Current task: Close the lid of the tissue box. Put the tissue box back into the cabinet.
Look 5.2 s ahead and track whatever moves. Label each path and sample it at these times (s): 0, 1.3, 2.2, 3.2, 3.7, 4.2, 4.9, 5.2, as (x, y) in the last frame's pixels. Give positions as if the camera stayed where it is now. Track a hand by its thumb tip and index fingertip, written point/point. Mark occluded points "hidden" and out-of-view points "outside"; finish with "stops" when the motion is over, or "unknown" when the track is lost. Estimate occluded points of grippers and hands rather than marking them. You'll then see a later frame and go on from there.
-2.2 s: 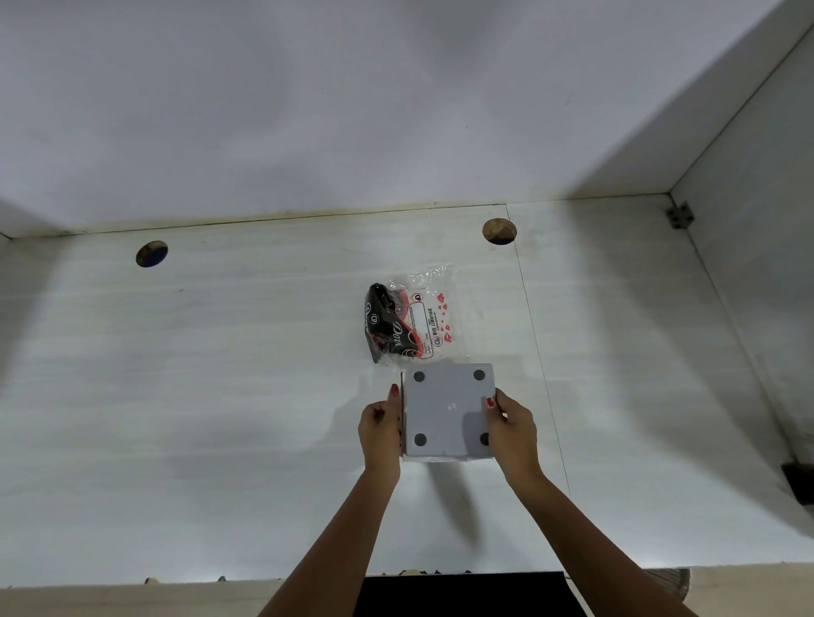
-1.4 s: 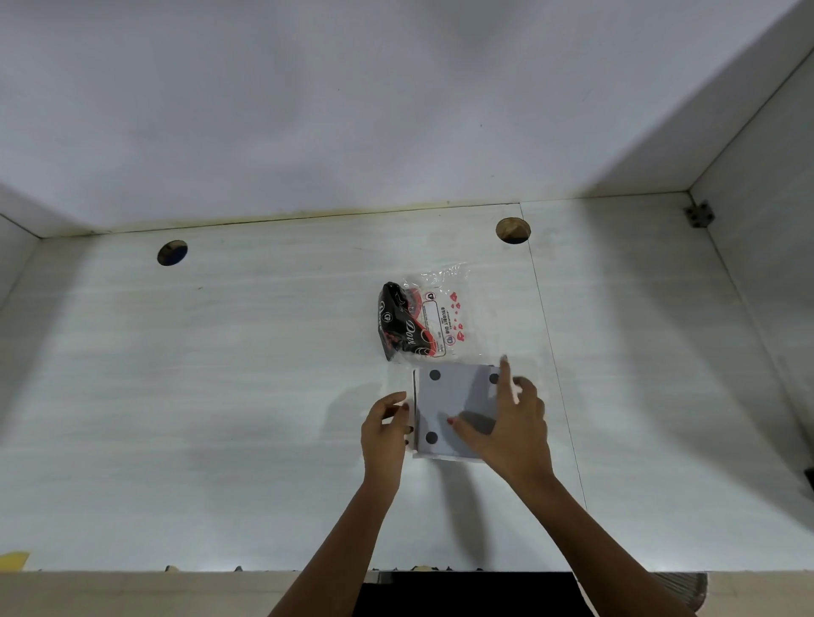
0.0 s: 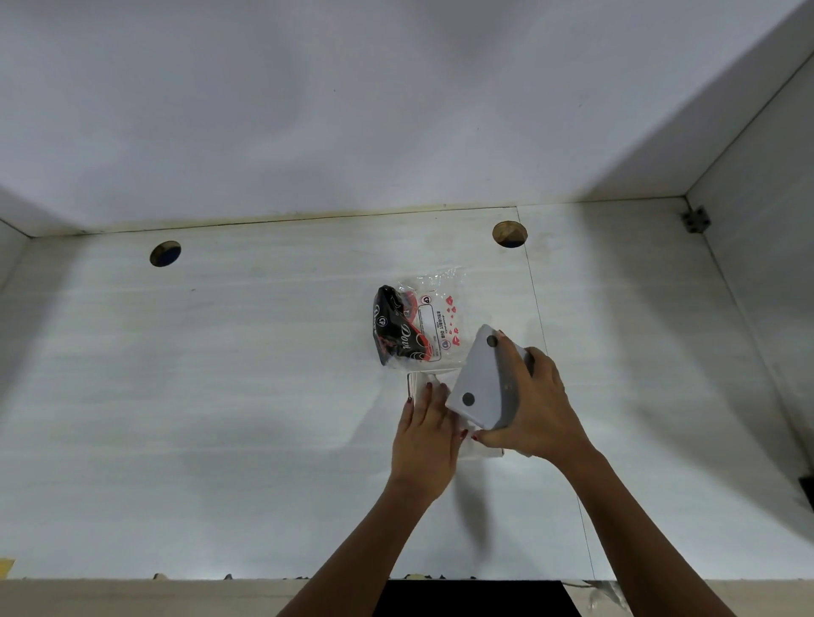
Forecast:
gray square lid with four black feet: (487, 379) (444, 415) (446, 408) (443, 289) hidden hidden hidden hidden
white tissue box with stickers: (445, 410) (445, 410) (440, 408) (455, 256) (436, 205) (414, 198) (414, 223) (416, 224)
left hand: (467, 450)/(460, 407) (406, 410)/(404, 402) (412, 399)/(413, 397) (377, 251)/(417, 256) (430, 188)/(440, 204) (410, 207)/(409, 202) (408, 232)/(394, 213) (400, 222)/(389, 205)
right hand: (467, 430)/(501, 337) (439, 470)/(432, 372) (435, 464)/(437, 366) (457, 302)/(479, 220) (435, 255)/(432, 197) (441, 190)/(452, 198) (444, 197)/(441, 212) (444, 196)/(440, 203)

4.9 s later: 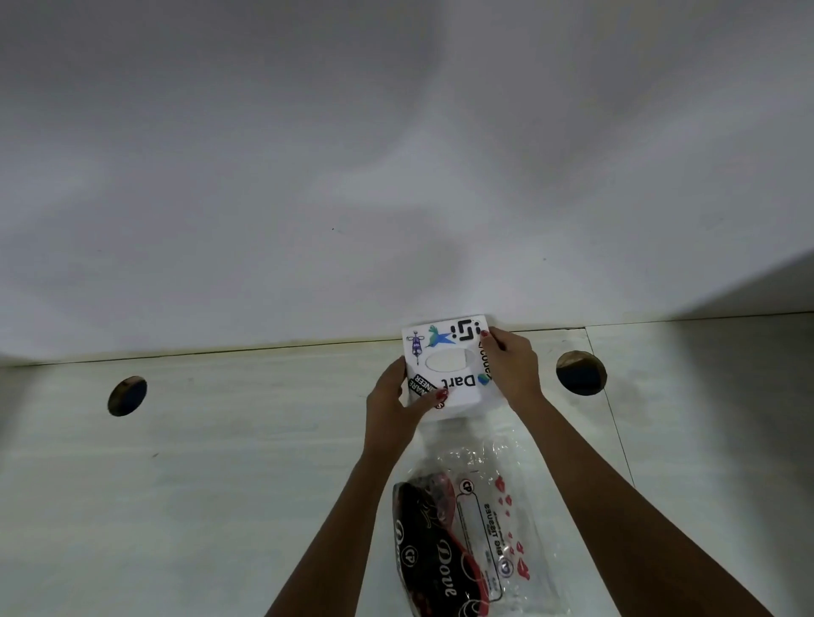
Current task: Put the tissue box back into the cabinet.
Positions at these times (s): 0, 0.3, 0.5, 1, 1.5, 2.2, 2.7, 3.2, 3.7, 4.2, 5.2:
clear and black plastic tissue wrapper: (471, 532) (471, 532) (471, 532) (471, 608) outside hidden hidden outside outside outside hidden
left hand: (442, 390)/(421, 355) (431, 374)/(414, 343) (407, 403)/(374, 387) outside/(411, 563) outside unknown
right hand: (490, 332)/(486, 354) (490, 334)/(483, 336) (503, 433)/(524, 416) outside/(516, 596) outside unknown

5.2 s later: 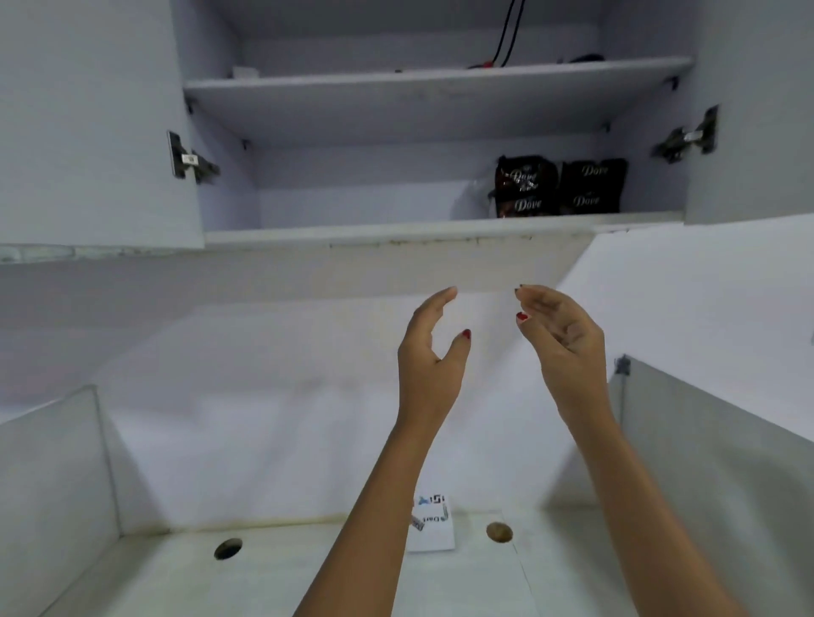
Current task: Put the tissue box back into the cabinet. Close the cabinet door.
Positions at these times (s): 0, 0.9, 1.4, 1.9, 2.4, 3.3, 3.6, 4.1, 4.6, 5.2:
cabinet door with dark-veined marble tile pattern: (761, 102) (761, 102) outside outside outside (585, 63) (590, 4) stops
cabinet door with beige brick pattern: (89, 121) (89, 121) (89, 121) (89, 121) (89, 121) (89, 121) (89, 121) (89, 121) outside outside
left hand: (469, 327)/(465, 282) outside outside outside (604, 194)/(589, 138) (410, 243)/(405, 205) (375, 257)/(361, 212) (60, 173)/outside outside (107, 200)/(119, 116)
right hand: (521, 312)/(524, 284) outside outside outside (647, 205)/(627, 142) (484, 229)/(484, 192) (449, 259)/(443, 226) (229, 210)/(200, 145) outside (282, 184)/(280, 131)

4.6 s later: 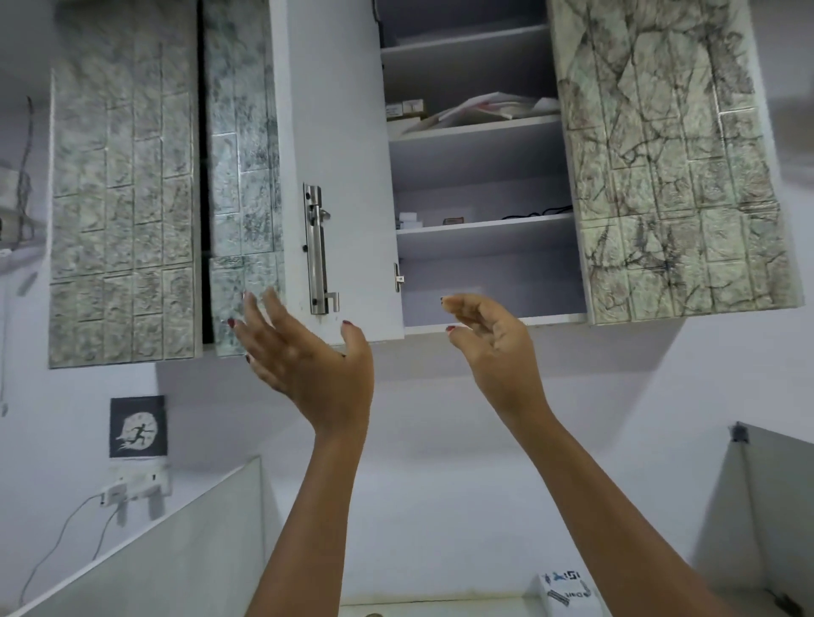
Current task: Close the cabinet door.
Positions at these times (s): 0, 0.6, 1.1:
cabinet door with beige brick pattern: (337, 172) (455, 194) (471, 226)
left hand: (344, 321)/(279, 292) (537, 323)/(522, 283) (595, 341)/(587, 303)
right hand: (450, 330)/(441, 303) (586, 308)/(584, 282) (628, 317)/(626, 287)

